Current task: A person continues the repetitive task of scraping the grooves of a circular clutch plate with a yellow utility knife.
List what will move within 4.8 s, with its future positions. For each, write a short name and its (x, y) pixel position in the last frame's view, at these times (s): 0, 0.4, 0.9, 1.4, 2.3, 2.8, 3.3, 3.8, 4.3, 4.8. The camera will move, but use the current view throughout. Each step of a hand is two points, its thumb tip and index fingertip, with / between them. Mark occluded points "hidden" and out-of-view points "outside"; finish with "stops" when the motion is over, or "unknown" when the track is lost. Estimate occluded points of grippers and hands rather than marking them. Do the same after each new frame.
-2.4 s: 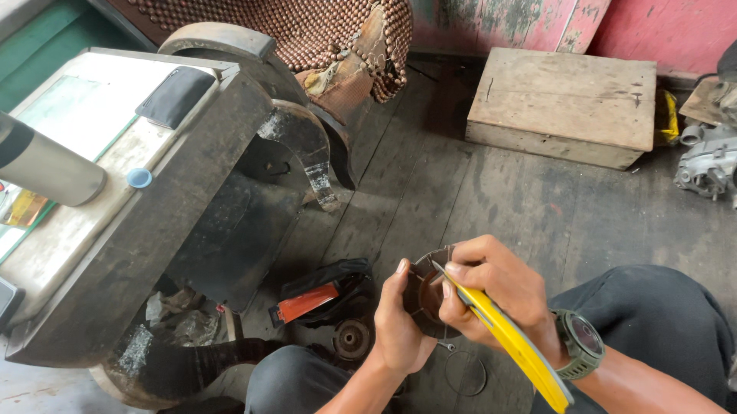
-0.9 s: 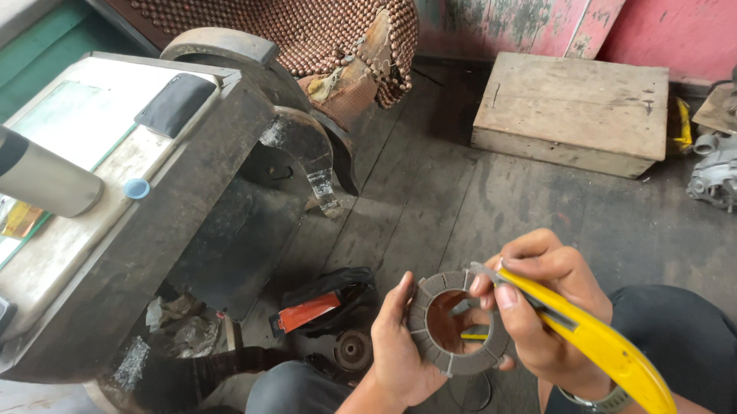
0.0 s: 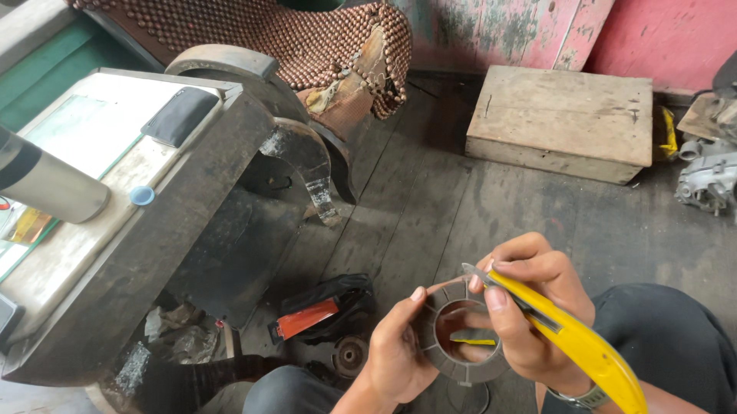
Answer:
circular grooved clutch plate: (466, 330) (462, 318) (459, 318) (470, 316) (447, 303) (442, 302) (443, 301) (442, 299) stops
yellow utility knife: (564, 330) (547, 311) (550, 308) (553, 312) (532, 330) (510, 327) (505, 332) (529, 313) (517, 323) (526, 318)
left hand: (423, 286)/(484, 289) (416, 260)/(468, 286) (447, 280)/(480, 286) (416, 276)/(490, 265) (410, 270)/(474, 277) (403, 266)/(467, 269) (405, 269)/(458, 265) (401, 264)/(463, 248) (391, 262)/(454, 244) (393, 267)/(456, 246)
right hand: (496, 289)/(504, 275) (482, 274)/(487, 262) (489, 271)/(493, 259) (496, 265)/(504, 259) (464, 292)/(470, 287) (448, 293)/(449, 282) (444, 291)/(449, 287) (463, 273)/(480, 268) (465, 280)/(480, 272) (477, 268)/(484, 264)

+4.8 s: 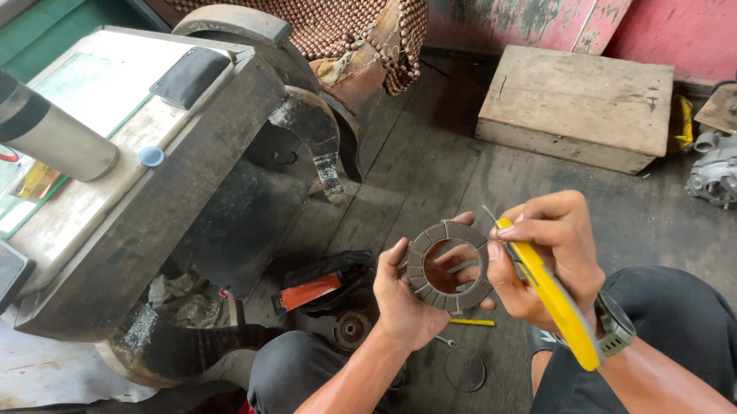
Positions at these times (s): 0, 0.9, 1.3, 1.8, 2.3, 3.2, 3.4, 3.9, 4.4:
circular grooved clutch plate: (451, 267) (448, 265) (452, 267) (460, 277) (465, 292) (449, 293) (445, 291) (435, 330) (421, 358)
yellow utility knife: (546, 287) (514, 286) (502, 287) (550, 250) (530, 267) (531, 263) (542, 249) (577, 327) (508, 384)
left hand: (408, 236)/(472, 219) (404, 233)/(469, 231) (410, 234)/(467, 241) (417, 245)/(462, 223) (406, 249)/(486, 249) (403, 256)/(467, 246) (397, 252)/(470, 242) (386, 295)/(457, 278) (373, 331)/(442, 304)
right hand: (497, 238)/(506, 233) (459, 261)/(465, 247) (456, 257)/(457, 248) (498, 219)/(517, 202) (490, 235)/(497, 215) (493, 235)/(495, 205) (511, 224)/(527, 184) (521, 293)/(521, 278) (442, 351)/(458, 339)

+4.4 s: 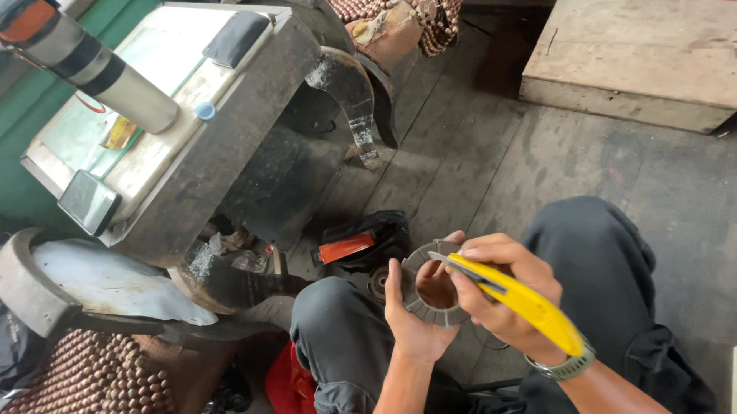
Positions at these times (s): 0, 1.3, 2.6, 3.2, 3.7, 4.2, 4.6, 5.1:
circular grooved clutch plate: (438, 284) (452, 273) (452, 274) (454, 277) (459, 280) stops
yellow utility knife: (514, 298) (492, 316) (489, 318) (488, 318) (488, 311) (492, 312) (495, 319) (499, 308)
left hand: (394, 259)/(460, 238) (415, 255)/(483, 241) (418, 252)/(478, 247) (422, 254)/(479, 248) (426, 256)/(464, 265) (426, 251)/(470, 258) (425, 250)/(475, 253) (428, 254)/(467, 261)
right hand: (453, 269)/(468, 258) (451, 282)/(463, 272) (451, 280)/(463, 274) (454, 271)/(464, 275) (453, 269)/(464, 267) (456, 269)/(467, 271) (461, 273)/(470, 276) (457, 267)/(458, 275)

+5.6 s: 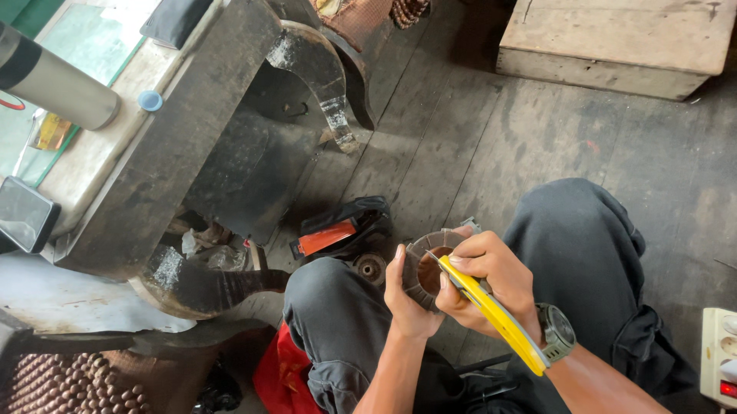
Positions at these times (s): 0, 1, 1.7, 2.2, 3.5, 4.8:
yellow utility knife: (492, 312) (486, 313) (484, 312) (486, 309) (478, 302) (493, 302)
left hand: (402, 247)/(460, 239) (403, 246)/(464, 233) (404, 246)/(467, 236) (402, 246)/(446, 253) (407, 248)/(444, 261) (411, 246)/(449, 255)
right hand: (443, 272)/(455, 268) (439, 272)/(449, 271) (440, 272)/(454, 268) (447, 265)/(455, 264) (441, 254)/(456, 263) (452, 255)/(466, 269)

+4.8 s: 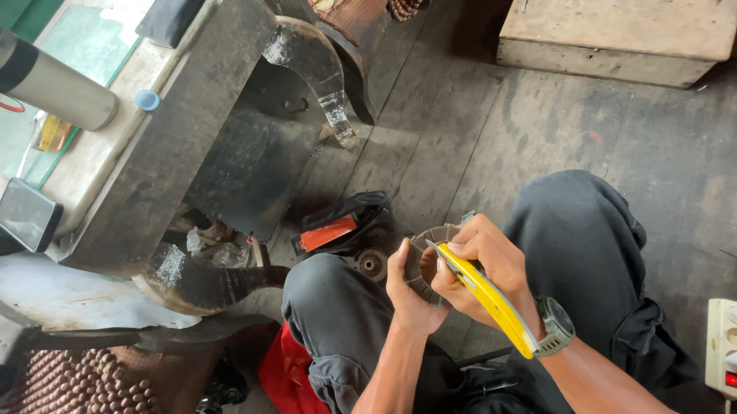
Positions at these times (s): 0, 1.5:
yellow utility knife: (487, 296) (502, 286)
left hand: (408, 241)/(446, 250) (412, 241)/(464, 253)

